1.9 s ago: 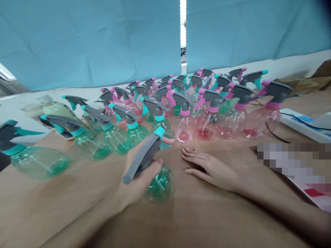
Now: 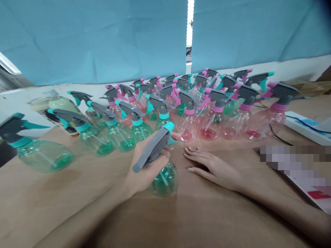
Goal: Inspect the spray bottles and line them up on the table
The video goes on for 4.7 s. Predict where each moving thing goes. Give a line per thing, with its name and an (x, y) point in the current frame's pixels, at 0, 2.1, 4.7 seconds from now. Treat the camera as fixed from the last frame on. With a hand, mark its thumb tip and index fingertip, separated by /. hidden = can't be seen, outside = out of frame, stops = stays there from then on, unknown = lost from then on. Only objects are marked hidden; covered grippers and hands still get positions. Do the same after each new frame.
green spray bottle with grey trigger head: (162, 174) hidden (62, 152)
right hand: (191, 171)/(183, 155) (189, 170)/(182, 156) (314, 202)/(321, 176)

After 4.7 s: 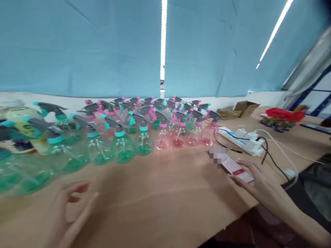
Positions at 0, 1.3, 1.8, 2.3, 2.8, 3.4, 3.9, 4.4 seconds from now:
green spray bottle with grey trigger head: (66, 152) (66, 152) (66, 152) (67, 161) (60, 170) (51, 197) (60, 197) (64, 203)
left hand: (86, 201)/(85, 183) (118, 180)/(113, 174) (73, 153)/(37, 143) (76, 157)/(42, 135) (62, 171)/(43, 151) (22, 202)/(18, 184) (23, 177)/outside (22, 171)/outside
right hand: (234, 177)/(236, 163) (198, 166)/(199, 153) (122, 210)/(121, 209) (132, 227)/(127, 236) (126, 223)/(122, 229) (66, 231)/(94, 172) (22, 235)/(72, 175) (36, 237)/(78, 182)

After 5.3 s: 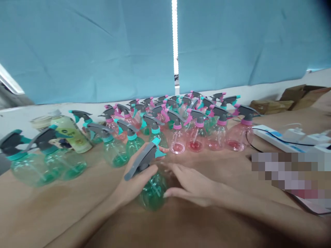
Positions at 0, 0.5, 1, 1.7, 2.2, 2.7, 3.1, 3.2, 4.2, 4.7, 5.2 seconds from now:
green spray bottle with grey trigger head: (152, 186) (149, 186) (148, 185) (148, 183) (146, 184) stops
left hand: (157, 165)/(165, 147) (152, 168)/(160, 162) unknown
right hand: (161, 194)/(163, 169) (173, 187)/(169, 171) (178, 180)/(175, 164) stops

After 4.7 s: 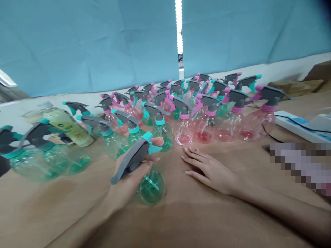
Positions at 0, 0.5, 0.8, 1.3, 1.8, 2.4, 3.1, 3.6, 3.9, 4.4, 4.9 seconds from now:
left hand: (151, 161)/(156, 154) (152, 160)/(159, 150) (152, 161)/(159, 155) (151, 162)/(158, 159) (152, 161)/(157, 160) (156, 162)/(162, 148) (154, 164)/(163, 154) (152, 165)/(158, 160) (150, 167)/(156, 162) (153, 163)/(156, 158) (154, 163)/(157, 157)

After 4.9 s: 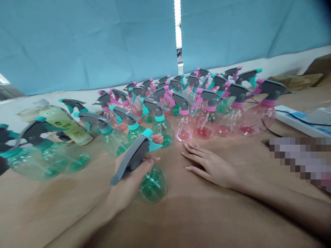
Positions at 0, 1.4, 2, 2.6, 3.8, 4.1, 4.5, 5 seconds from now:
green spray bottle with grey trigger head: (151, 179) (150, 182) (148, 181) (144, 182) (81, 168) (81, 167) (83, 163) (86, 158)
green spray bottle with grey trigger head: (114, 141) (114, 141) (114, 141) (114, 141) (114, 141) (116, 150) (114, 158) (118, 181)
left hand: (155, 159)/(157, 153) (153, 162)/(161, 154) (158, 155)/(150, 137) (147, 184)/(139, 158) (80, 168)/(76, 157) (80, 166)/(76, 157) (83, 161)/(78, 152) (84, 154)/(83, 147)
right hand: (188, 169)/(182, 153) (188, 169)/(181, 154) (188, 169)/(182, 154) (184, 164)/(181, 154) (105, 148)/(117, 125) (99, 153)/(117, 134) (90, 167)/(117, 136) (95, 205)/(115, 166)

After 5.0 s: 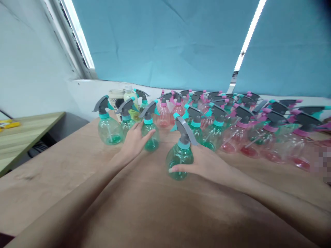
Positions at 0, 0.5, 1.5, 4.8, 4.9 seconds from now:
green spray bottle with grey trigger head: (180, 159) (193, 173) (243, 174) (229, 161) (230, 161)
left hand: (154, 129)/(149, 124) (146, 139)/(143, 129) (257, 149)/(261, 139) (235, 142)/(232, 143) (236, 142)/(233, 144)
right hand: (171, 169)/(177, 147) (193, 197)/(183, 154) (251, 189)/(237, 162) (253, 184)/(242, 165) (253, 184)/(242, 164)

